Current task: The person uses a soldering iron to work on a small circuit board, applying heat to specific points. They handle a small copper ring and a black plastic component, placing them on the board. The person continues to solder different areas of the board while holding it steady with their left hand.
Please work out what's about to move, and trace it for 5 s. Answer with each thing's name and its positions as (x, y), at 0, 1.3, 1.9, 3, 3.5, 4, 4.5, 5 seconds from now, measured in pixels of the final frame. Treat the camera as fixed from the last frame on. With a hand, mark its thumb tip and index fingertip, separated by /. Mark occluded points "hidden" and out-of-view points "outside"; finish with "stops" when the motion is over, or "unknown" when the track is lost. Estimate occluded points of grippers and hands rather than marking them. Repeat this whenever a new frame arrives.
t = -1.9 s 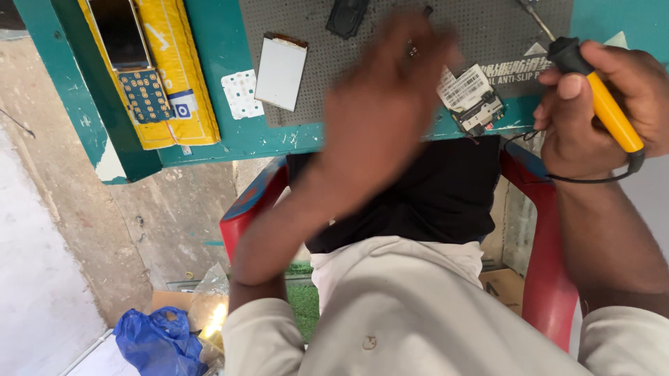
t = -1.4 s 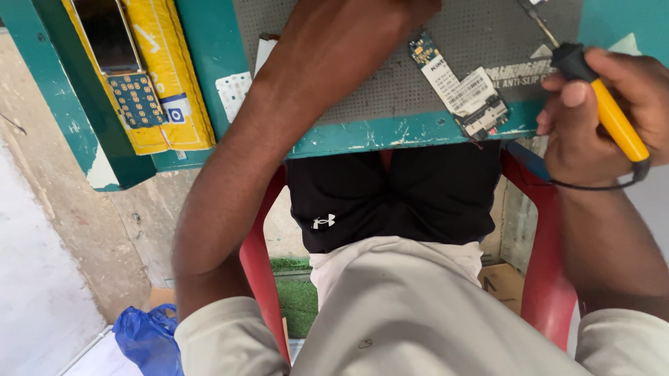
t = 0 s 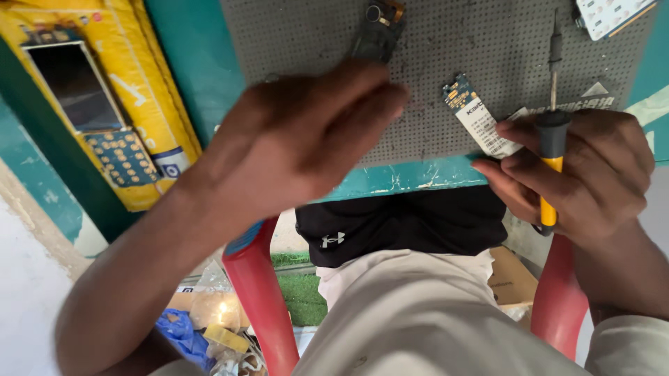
yellow and black soldering iron: (552, 144) (588, 180) (601, 207) (575, 164) (558, 164) (555, 164) (559, 160) (574, 170)
L-shaped circuit board with white label: (495, 142) (507, 153) (527, 155) (512, 123) stops
left hand: (353, 121)/(381, 91) (390, 155)/(401, 123) (394, 159)/(411, 121) (454, 213)/(452, 193) (456, 212)/(464, 191) (455, 207)/(459, 194) (456, 206)/(458, 189) (454, 202)/(460, 186)
right hand: (481, 161)/(519, 159) (522, 198)/(529, 166) (530, 192)/(539, 188) (471, 193)/(498, 180) (473, 194)/(492, 181) (463, 199)/(490, 180) (472, 197)/(489, 173) (478, 199)/(488, 183)

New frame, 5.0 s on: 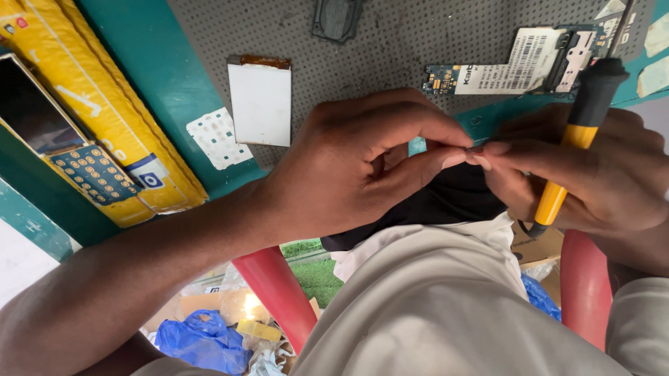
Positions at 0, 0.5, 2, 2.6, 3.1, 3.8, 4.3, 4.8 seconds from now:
yellow and black soldering iron: (587, 113) (588, 125) (567, 114) (560, 123) (576, 118) (553, 118) (562, 116) (553, 111)
left hand: (456, 161)/(461, 143) (452, 156)/(460, 148) (452, 163)/(449, 151) (455, 169)/(450, 161) (449, 164)/(447, 151) (449, 168)/(446, 156) (448, 166)/(442, 156) (454, 173)/(452, 158)
right hand: (486, 159)/(494, 139) (481, 155)/(498, 149) (481, 154)/(500, 136) (474, 157)/(494, 150) (495, 157)/(510, 144) (480, 159)/(493, 144) (483, 157)/(498, 136) (474, 154)/(498, 142)

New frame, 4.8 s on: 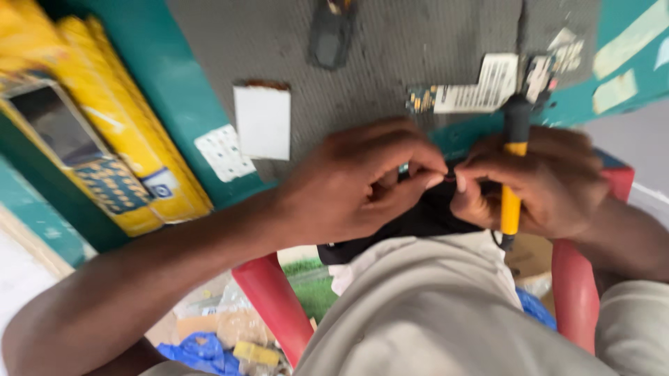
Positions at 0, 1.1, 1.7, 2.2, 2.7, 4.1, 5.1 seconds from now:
yellow and black soldering iron: (516, 133) (505, 207) (519, 138) (508, 129) (558, 121) (564, 101) (612, 197)
L-shaped circuit board with white label: (484, 92) (484, 92) (484, 92) (484, 92) (484, 92) (492, 108) (481, 95)
tiny component with thin wire leads: (450, 175) hidden (445, 176) (445, 177) hidden hidden (400, 112)
left hand: (434, 187)/(431, 174) (425, 224)/(428, 213) (430, 185)/(429, 167) (429, 186)/(427, 170) (424, 155)/(420, 140) (365, 132)/(381, 103) (389, 135)/(384, 119)
right hand: (453, 171)/(472, 160) (466, 225)/(475, 216) (459, 173)/(473, 163) (448, 172)/(469, 158) (487, 159)/(507, 147) (494, 140)/(521, 110) (503, 168)/(537, 145)

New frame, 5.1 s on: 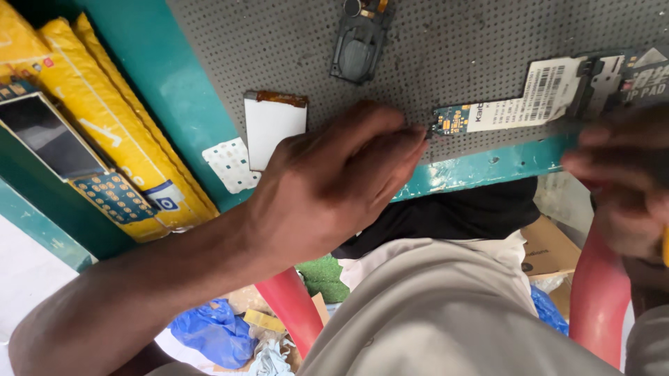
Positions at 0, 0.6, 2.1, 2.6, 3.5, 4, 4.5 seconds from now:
yellow and black soldering iron: (665, 232) (594, 228) (540, 212) stops
tiny component with thin wire leads: (430, 132) hidden (415, 128) stops
left hand: (413, 155)/(410, 140) (397, 154)/(395, 138) (384, 156)/(389, 135) (393, 155)/(387, 141) (393, 154)/(386, 144) (389, 154)/(389, 136) (390, 154)/(387, 137)
right hand: (536, 179)/(584, 163) (539, 221)/(570, 216) (526, 227)/(535, 221) (527, 227)/(536, 220) (528, 227)/(534, 217) stops

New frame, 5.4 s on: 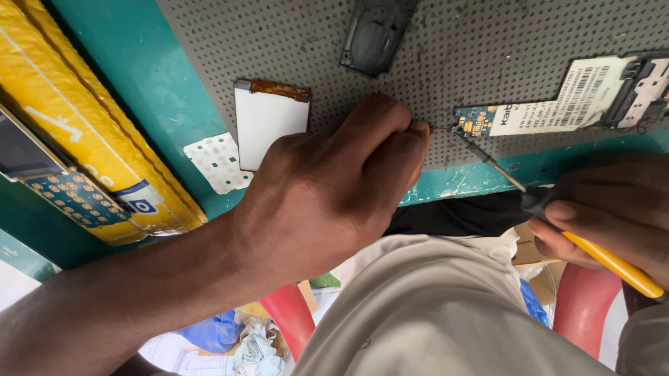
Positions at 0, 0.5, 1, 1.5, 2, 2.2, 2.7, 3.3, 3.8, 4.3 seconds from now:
yellow and black soldering iron: (552, 214) (551, 212) (552, 212) (554, 212) (567, 212) (571, 211) (565, 209) (562, 209) (564, 209) (568, 212)
tiny component with thin wire leads: (435, 128) (435, 128) (434, 128) (434, 128) (433, 130) (432, 129) (435, 130) (434, 133) (425, 138) hidden
left hand: (408, 155)/(402, 144) (406, 153)/(399, 146) (405, 153)/(396, 149) (393, 153)/(392, 152) (397, 151)/(391, 151) (403, 150)/(392, 153) (408, 154)/(390, 162) (405, 158)/(388, 165) (411, 158)/(379, 167) (392, 167)/(397, 147)
right hand: (539, 229)/(543, 213) (533, 226)/(539, 214) (536, 228)/(544, 215) (543, 232)/(563, 225) (548, 218)/(588, 221) (554, 218)/(586, 218) (550, 215)/(573, 213) (543, 214)/(562, 208) (547, 213)/(564, 203) (545, 223)/(571, 214)

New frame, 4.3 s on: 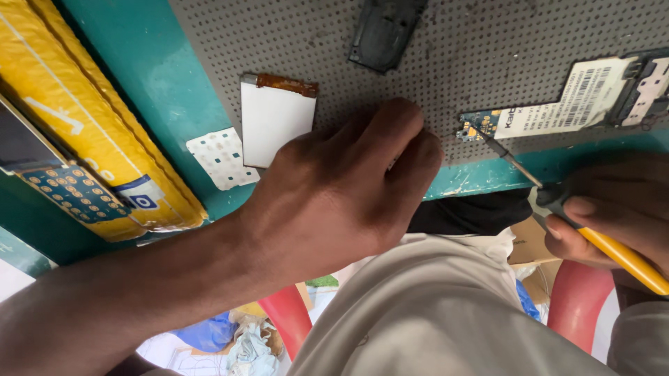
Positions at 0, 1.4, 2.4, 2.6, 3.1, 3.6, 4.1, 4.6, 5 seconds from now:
yellow and black soldering iron: (568, 212) (564, 213) (562, 219) (561, 218) (559, 220) stops
left hand: (399, 166)/(405, 144) (415, 163)/(420, 147) (419, 158)/(415, 148) (419, 154)/(417, 147) (418, 153)/(410, 149) (416, 156)/(416, 143) (417, 158)/(418, 140) (415, 156)/(412, 144) (415, 158)/(411, 146)
right hand: (545, 223)/(571, 214) (546, 227)/(563, 213) (545, 223)/(565, 217) (543, 225)/(564, 218) (539, 232)/(561, 222) (541, 232)/(562, 220) (540, 230)/(558, 219) (540, 230)/(551, 221) (543, 227)/(553, 223)

